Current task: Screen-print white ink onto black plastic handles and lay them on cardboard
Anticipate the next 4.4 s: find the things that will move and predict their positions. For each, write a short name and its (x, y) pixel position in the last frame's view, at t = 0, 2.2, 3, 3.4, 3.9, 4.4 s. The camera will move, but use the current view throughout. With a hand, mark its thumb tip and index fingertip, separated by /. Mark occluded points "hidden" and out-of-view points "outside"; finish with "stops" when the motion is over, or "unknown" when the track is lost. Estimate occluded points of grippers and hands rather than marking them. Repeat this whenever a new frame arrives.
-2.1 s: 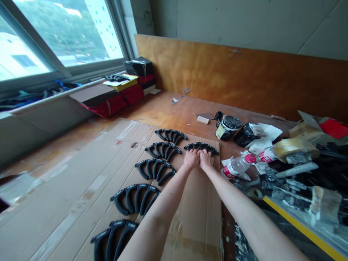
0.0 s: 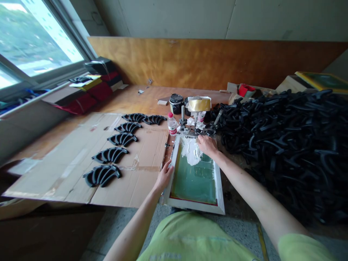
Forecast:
yellow-edged screen printing frame: (195, 174) (200, 136) (196, 173) (202, 167) (211, 149) (201, 167)
small wooden squeegee: (200, 141) (200, 132) stops
curved black plastic handle: hidden (215, 158) hidden hidden (193, 160) hidden
right hand: (197, 144)/(197, 142) (221, 165)/(218, 160) (210, 142)/(208, 131) (230, 134)/(227, 131) (193, 165)/(189, 159) unknown

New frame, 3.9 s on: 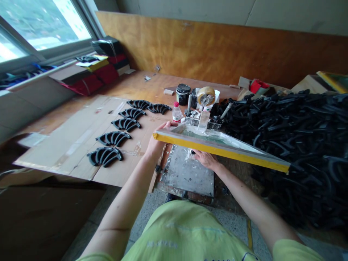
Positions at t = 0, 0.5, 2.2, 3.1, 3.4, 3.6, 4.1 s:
yellow-edged screen printing frame: (215, 142) (202, 159) (217, 132) (211, 130) (211, 130) (214, 129) (198, 161)
curved black plastic handle: (195, 152) hidden (201, 151) (164, 160) (152, 164) stops
curved black plastic handle: hidden hidden hidden (252, 165) (215, 149) (197, 150) hidden
left hand: (170, 121)/(178, 127) (170, 142)/(174, 145) (171, 122)/(176, 122) unknown

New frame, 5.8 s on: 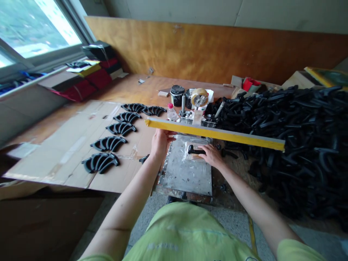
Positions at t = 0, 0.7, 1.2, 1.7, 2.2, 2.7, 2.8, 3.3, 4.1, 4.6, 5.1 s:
yellow-edged screen printing frame: (212, 133) (220, 131) (220, 131) (197, 160) (192, 165) (192, 165) (193, 165) (213, 128) (210, 131) (210, 131) (201, 156)
small wooden squeegee: (197, 118) (197, 118) (197, 118) (197, 118) (194, 145) (194, 154) (193, 136) (199, 119) stops
curved black plastic handle: (197, 152) (137, 171) (139, 169) (141, 168) stops
curved black plastic handle: hidden (226, 156) (194, 152) hidden hidden hidden hidden (196, 151) (135, 172) stops
curved black plastic handle: hidden hidden hidden hidden hidden hidden hidden hidden (256, 168) (201, 152) hidden
left hand: (164, 125)/(172, 126) (138, 166)/(141, 179) (155, 138)/(160, 141) (161, 142)/(169, 144) (170, 161)/(169, 156) (170, 161)/(169, 156) (170, 160)/(168, 155) (162, 122)/(171, 124) (135, 175)/(138, 182) (158, 137)/(159, 140) (161, 140)/(170, 142)
right hand: (203, 152)/(202, 148) (230, 157)/(229, 154) (199, 154)/(194, 152) unknown

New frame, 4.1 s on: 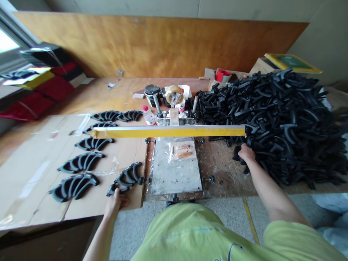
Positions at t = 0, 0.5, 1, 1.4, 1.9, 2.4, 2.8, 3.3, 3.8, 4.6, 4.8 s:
yellow-edged screen printing frame: (170, 131) (170, 131) (174, 157) (174, 165) (174, 165) (172, 162) (186, 130) (180, 128) (180, 128) (176, 158) (176, 165)
small wooden squeegee: (174, 117) (174, 117) (174, 117) (172, 135) (171, 150) (168, 119) stops
curved black plastic handle: (238, 153) (181, 151) hidden hidden hidden hidden (176, 151) (116, 200) (108, 196) stops
curved black plastic handle: hidden hidden hidden hidden hidden hidden hidden (218, 139) (202, 144) hidden hidden
left hand: (119, 189)/(124, 196) (131, 145)/(135, 147) (132, 149)/(146, 147) (154, 166)/(152, 160) (152, 167)/(152, 161) (137, 152)/(146, 153) (139, 137)/(147, 136) (119, 196)/(130, 195) (122, 173)/(124, 180) (134, 148)/(146, 147) (151, 165)/(149, 158)
right hand: (241, 151)/(242, 146) (188, 150)/(183, 149) (199, 139)/(194, 139) (176, 137)/(175, 137) (181, 149)/(175, 150) (189, 118)/(188, 112) (186, 150)/(184, 147) (221, 148)/(220, 147) (202, 147)/(201, 141) unknown

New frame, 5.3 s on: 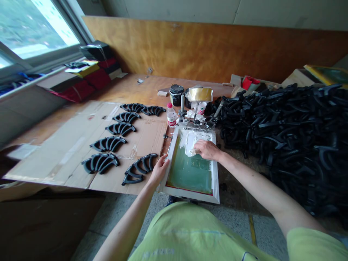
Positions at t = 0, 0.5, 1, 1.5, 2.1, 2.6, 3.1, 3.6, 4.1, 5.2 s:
yellow-edged screen printing frame: (192, 163) (193, 163) (212, 129) (216, 129) (216, 129) (216, 129) (202, 142) (191, 164) (192, 165) (210, 123)
small wooden squeegee: (195, 149) (194, 132) (196, 116) (196, 116) (196, 116) (196, 116) (196, 116) (193, 138) (192, 148) (195, 115)
curved black plastic handle: hidden hidden (197, 150) (157, 175) (128, 185) (126, 182) (126, 184) stops
curved black plastic handle: hidden hidden hidden hidden (234, 151) (193, 150) hidden hidden hidden (196, 150)
left hand: (170, 160)/(169, 155) (168, 157)/(167, 152) (161, 124)/(168, 125) (156, 173)/(164, 174) (129, 183)/(134, 187) (135, 175)/(138, 182) (157, 127)/(169, 132) (169, 162)/(168, 157) (169, 162)/(168, 158) (159, 144)/(162, 141)
right hand: (197, 150)/(195, 151) (194, 136)/(191, 129) (203, 150)/(203, 145) (204, 156)/(201, 156) (229, 152)/(233, 148) (200, 153)/(193, 149) (223, 133)/(221, 129) (195, 139)/(193, 139) (199, 150)/(192, 150) (203, 152)/(201, 151)

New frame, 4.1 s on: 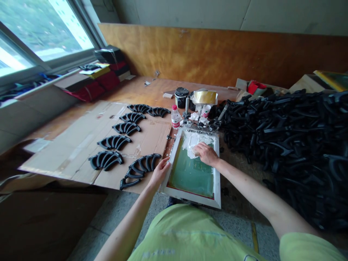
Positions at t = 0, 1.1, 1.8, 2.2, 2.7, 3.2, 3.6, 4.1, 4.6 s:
yellow-edged screen printing frame: (194, 167) (211, 127) stops
small wooden squeegee: (195, 150) (199, 117) stops
curved black plastic handle: (154, 161) (154, 161) (154, 161) (153, 161) (154, 161) (154, 155) (151, 149) (152, 149) (155, 149)
curved black plastic handle: (149, 163) (149, 163) (149, 163) (147, 161) (148, 160) (148, 155) (146, 149) (147, 148) (150, 149)
curved black plastic handle: (144, 165) (144, 165) (144, 165) (140, 163) (141, 162) (142, 156) (140, 150) (141, 150) (143, 149)
curved black plastic handle: (138, 168) (138, 168) (138, 168) (135, 168) (135, 168) (137, 162) (135, 155) (136, 155) (138, 153)
curved black plastic handle: (134, 173) (134, 173) (134, 173) (134, 173) (131, 175) (133, 167) (131, 161) stops
curved black plastic handle: hidden (199, 153) (161, 155) (164, 153) (163, 154) (163, 150) (160, 144) (159, 146) (157, 148)
left hand: (171, 163)/(170, 159) (163, 144)/(166, 141) (148, 174)/(151, 172) (151, 169)/(147, 164) (154, 168)/(148, 162) (153, 161)/(150, 158) (151, 153)/(148, 151) (150, 154)/(147, 150) (150, 156)/(147, 151)
right hand: (201, 152)/(195, 152) (206, 155)/(204, 154) (166, 157)/(167, 156) (166, 155)/(168, 155) (165, 156)/(167, 155) (166, 153)/(167, 152) (161, 148)/(162, 148) (158, 154)/(160, 151) (153, 156)/(155, 153)

